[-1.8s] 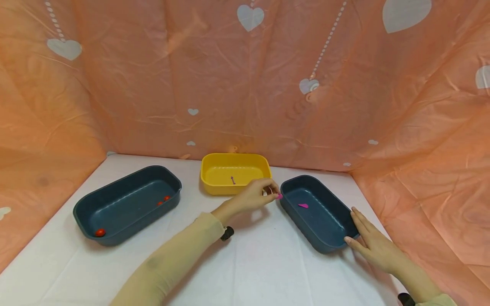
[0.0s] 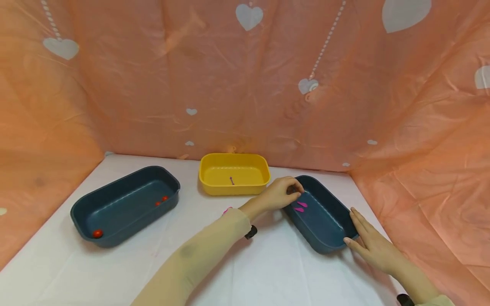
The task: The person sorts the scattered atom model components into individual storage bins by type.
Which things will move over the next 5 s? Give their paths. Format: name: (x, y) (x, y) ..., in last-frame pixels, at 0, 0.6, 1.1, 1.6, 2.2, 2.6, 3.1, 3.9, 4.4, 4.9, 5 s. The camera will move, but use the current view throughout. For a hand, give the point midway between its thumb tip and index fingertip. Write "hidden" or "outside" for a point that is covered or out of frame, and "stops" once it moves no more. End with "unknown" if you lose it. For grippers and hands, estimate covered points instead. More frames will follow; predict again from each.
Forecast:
pink teardrop-shaped model piece: (232, 212) (232, 212) (232, 212) (232, 212) (233, 212) (234, 211) (235, 211) (243, 205) (259, 202) (277, 199) (284, 200)
left hand: (299, 194) (276, 194) (248, 197) (234, 210) (231, 215) (232, 216) (232, 214) (241, 207) (256, 204) (276, 200) (282, 199)

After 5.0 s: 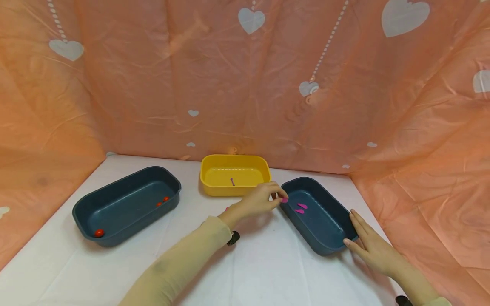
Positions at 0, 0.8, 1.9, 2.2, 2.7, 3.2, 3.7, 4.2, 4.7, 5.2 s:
pink teardrop-shaped model piece: (284, 201) (308, 201) (306, 217) stops
left hand: (282, 200) (305, 201) (304, 201) (301, 199) (283, 198) (254, 199) (233, 205) (227, 212) stops

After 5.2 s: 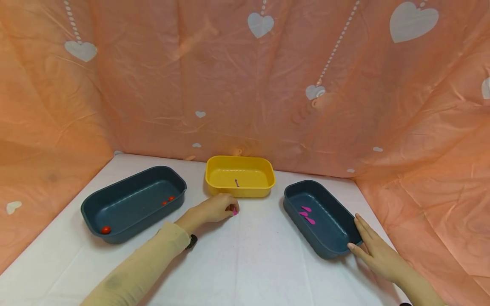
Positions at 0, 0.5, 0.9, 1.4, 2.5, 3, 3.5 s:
pink teardrop-shaped model piece: (234, 212) (236, 213) (243, 207) (261, 200) (302, 197) (306, 197) (300, 210)
left hand: (233, 215) (235, 213) (243, 207) (261, 200) (302, 195) stops

